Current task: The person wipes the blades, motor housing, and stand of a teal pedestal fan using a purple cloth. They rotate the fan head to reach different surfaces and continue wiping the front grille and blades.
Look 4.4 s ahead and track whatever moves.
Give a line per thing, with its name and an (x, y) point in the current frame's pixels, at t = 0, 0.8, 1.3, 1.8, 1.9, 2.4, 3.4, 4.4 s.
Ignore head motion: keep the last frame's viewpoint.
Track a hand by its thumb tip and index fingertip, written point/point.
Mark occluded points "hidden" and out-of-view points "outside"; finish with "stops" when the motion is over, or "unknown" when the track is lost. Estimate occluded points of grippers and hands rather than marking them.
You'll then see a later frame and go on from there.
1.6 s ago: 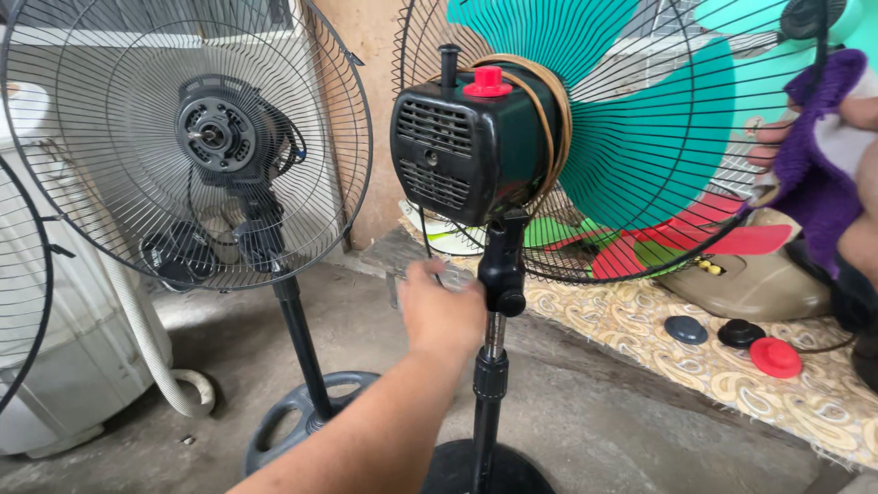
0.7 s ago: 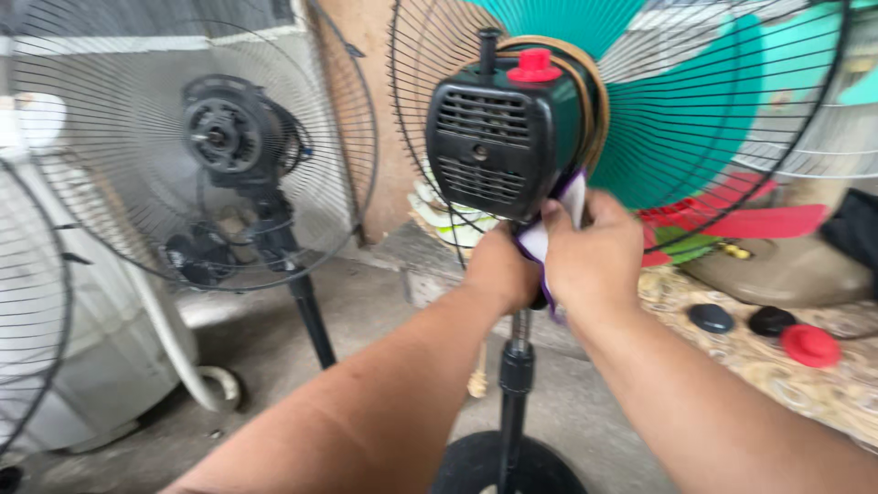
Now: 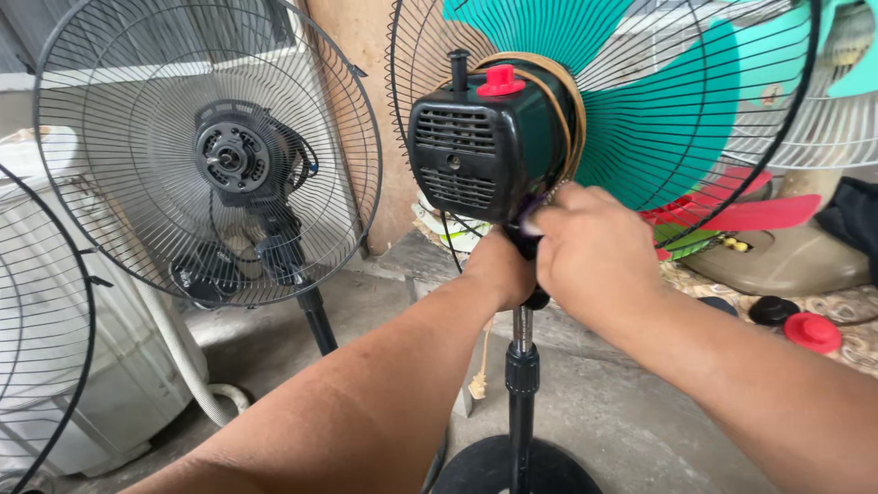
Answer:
purple cloth: (535, 213) (503, 257) (636, 249) (626, 163) (630, 160) (671, 220) (633, 320) (586, 230)
black pedestal fan with teal blades: (510, 154) (520, 154) (523, 143) (524, 144) (525, 142) (544, 140) (625, 151) (571, 88)
left hand: (540, 266)/(525, 235) (543, 277)/(524, 242) (472, 146)/(457, 121) (540, 137)/(492, 110) (542, 134)/(488, 106) (512, 166)/(478, 116) (578, 342)/(590, 307) (612, 209)/(578, 198)
right hand: (547, 241)/(531, 232) (539, 274)/(517, 246) (669, 186)/(646, 176) (572, 46)/(554, 95) (569, 42)/(554, 90) (649, 123)/(629, 146) (568, 267)/(586, 249) (533, 189)/(537, 150)

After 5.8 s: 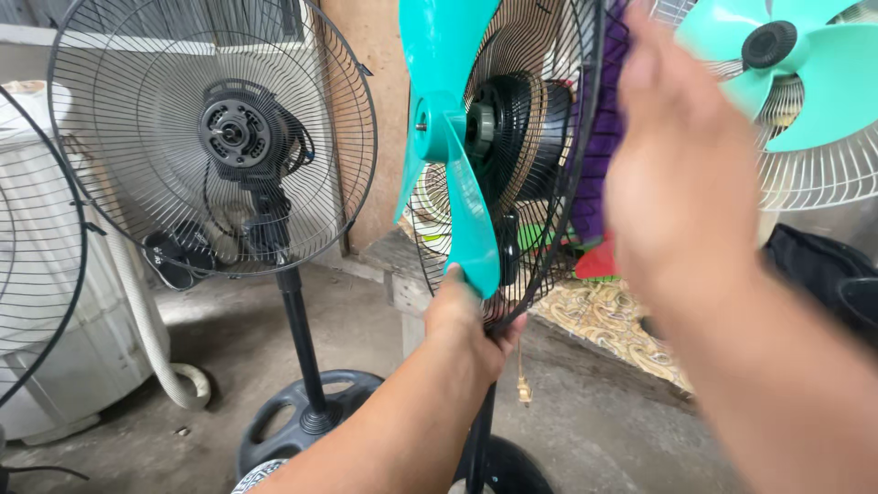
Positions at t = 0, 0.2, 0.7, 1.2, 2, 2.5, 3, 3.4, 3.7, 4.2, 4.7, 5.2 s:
purple cloth: (598, 137) (578, 117) (541, 263) (545, 231) (624, 368) (425, 2) (623, 273) (633, 19) (579, 310) (576, 248) (546, 322) (550, 358)
black pedestal fan with teal blades: (508, 137) (487, 141) (503, 144) (499, 138) (567, 166) (567, 166) (566, 168) (575, 172) (555, 172) (487, 165) (508, 161) (502, 176)
left hand: (450, 263)/(486, 277) (435, 265)/(475, 291) (429, 273)/(471, 292) (454, 298)/(469, 292) (499, 390)/(509, 391) outside (640, 329)/(604, 235) (736, 50)/(628, 42) (615, 342)/(589, 294) (583, 320)/(581, 221) (553, 360)/(533, 310) (543, 410)/(536, 322)
right hand: (645, 66)/(638, 28) (630, 48)/(605, 27) (588, 174)/(557, 159) (576, 192)/(551, 168) (605, 328)/(569, 298) outside/(847, 19) (741, 37)/(646, 67) (729, 37)/(645, 59) (657, 55)/(633, 124) (571, 57)/(607, 138) (588, 60)/(645, 98) (585, 101)/(643, 121)

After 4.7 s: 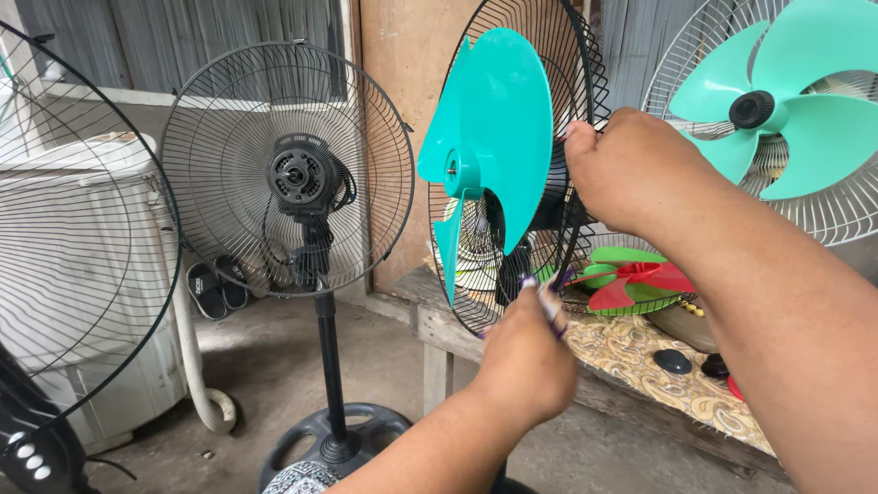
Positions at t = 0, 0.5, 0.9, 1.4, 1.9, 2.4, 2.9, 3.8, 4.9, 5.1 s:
purple cloth: (551, 302) (552, 322) (523, 323) (545, 314) (528, 193) (494, 133) (480, 169) (484, 150) (516, 140) (481, 222)
black pedestal fan with teal blades: (521, 181) (518, 191) (506, 186) (507, 193) (515, 182) (506, 179) (502, 184) (509, 183) (511, 181) (519, 178)
left hand: (555, 327)/(542, 295) (547, 360)/(543, 297) (523, 354)/(513, 313) (527, 361)/(536, 293) (498, 186)/(512, 177) (513, 163)/(474, 126) (492, 174)/(500, 178) (511, 89)/(498, 89) (526, 152)/(509, 140) (505, 187)/(510, 199)
right hand: (573, 125)/(617, 149) (573, 150)/(617, 164) (575, 143)/(618, 150) (603, 154)/(626, 169) (606, 141)/(621, 142) (530, 112)/(554, 88) (528, 152)/(489, 178) (552, 108)/(498, 122) (558, 158)/(501, 170) (540, 195)/(484, 200)

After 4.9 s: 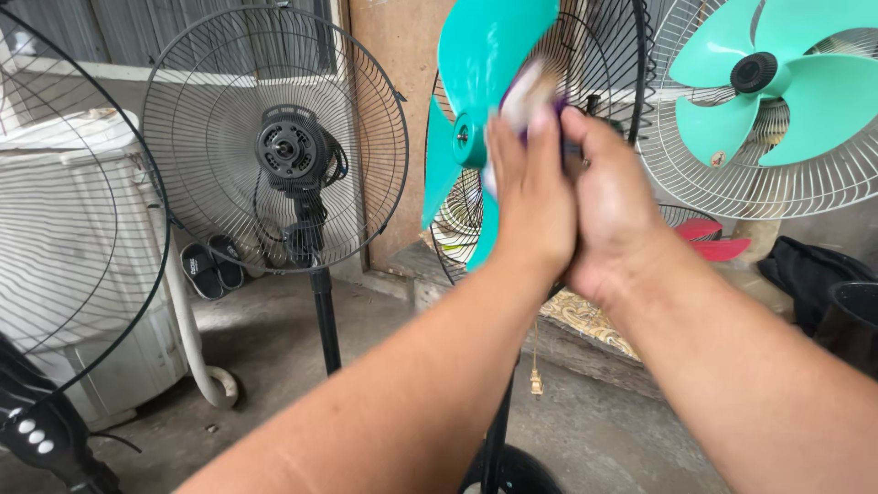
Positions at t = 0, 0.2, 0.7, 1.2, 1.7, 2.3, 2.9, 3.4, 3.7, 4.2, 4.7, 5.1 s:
purple cloth: (525, 103) (487, 195) (489, 192) (496, 150) (505, 219) (515, 296) (505, 210) (498, 140) (503, 256) (498, 226) (511, 203) (408, 155)
left hand: (538, 115)/(517, 104) (514, 156)/(517, 169) (500, 156)/(532, 179) (425, 63)/(456, 69) (427, 44)/(443, 56) (477, 193)/(476, 202) (493, 145)/(498, 164) (480, 150)/(498, 164) (493, 223)/(496, 225) (501, 206)/(516, 217) (498, 192)/(522, 222) (405, 143)/(434, 165)
right hand: (574, 121)/(509, 136) (553, 162)/(491, 170) (572, 157)/(496, 177) (605, 85)/(571, 103) (502, 131)/(491, 127) (522, 155)/(484, 182) (539, 126)/(470, 157) (548, 128)/(466, 178) (547, 120)/(458, 185) (555, 148)/(515, 158) (591, 0)/outside (587, 52)/(561, 87)

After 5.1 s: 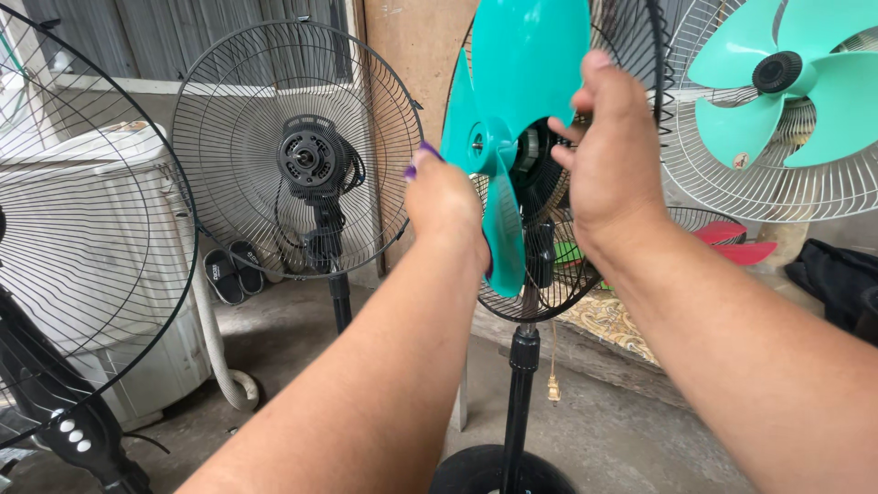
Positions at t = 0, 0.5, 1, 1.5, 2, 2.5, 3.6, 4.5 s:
purple cloth: (423, 159) (474, 87) (547, 225) (547, 252) (551, 223) (567, 237) (549, 249) (536, 251)
black pedestal fan with teal blades: (535, 151) (538, 152) (542, 151) (551, 145) (551, 151) (553, 148) (544, 151) (528, 151)
left hand: (420, 147)/(447, 169) (473, 76)/(507, 102) (572, 176)/(511, 187) (549, 181)/(517, 197) (545, 181)/(526, 172) (560, 186)/(517, 209) (594, 150)/(532, 165) (528, 155)/(498, 177)
right hand: (602, 56)/(576, 90) (647, 51)/(583, 85) (589, 124)/(539, 149) (597, 130)/(523, 168) (588, 138)/(525, 166) (595, 142)/(538, 174) (599, 125)/(532, 159) (544, 194)/(513, 201)

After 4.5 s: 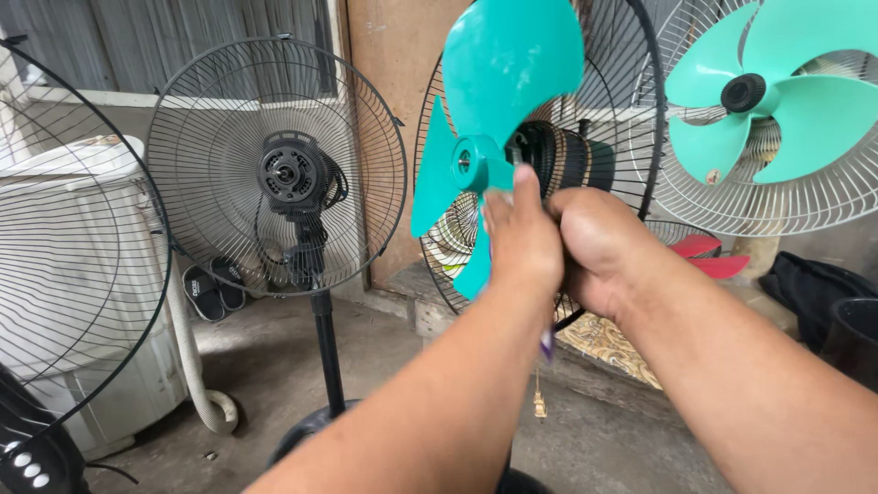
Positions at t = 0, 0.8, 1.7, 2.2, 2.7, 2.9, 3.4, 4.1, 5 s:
purple cloth: (528, 261) (490, 290) (505, 94) (507, 124) (517, 122) (495, 106) (495, 143) (565, 128) (515, 216)
black pedestal fan with teal blades: (521, 165) (526, 158) (525, 161) (521, 165) (535, 151) (529, 156) (523, 161) (542, 144) (538, 158)
left hand: (521, 168)/(492, 189) (474, 203)/(476, 195) (526, 105)/(493, 83) (542, 130)/(484, 122) (535, 160)/(509, 128) (524, 141)/(487, 101) (521, 168)/(516, 162) (621, 108)/(570, 91) (556, 159)/(509, 171)
right hand: (536, 206)/(506, 212) (574, 139)/(565, 114) (568, 141)/(549, 136) (561, 147)/(546, 143) (565, 145)/(553, 132) (562, 155)/(552, 141) (566, 158)/(562, 146) (672, 54)/(556, 80) (627, 107)/(533, 148)

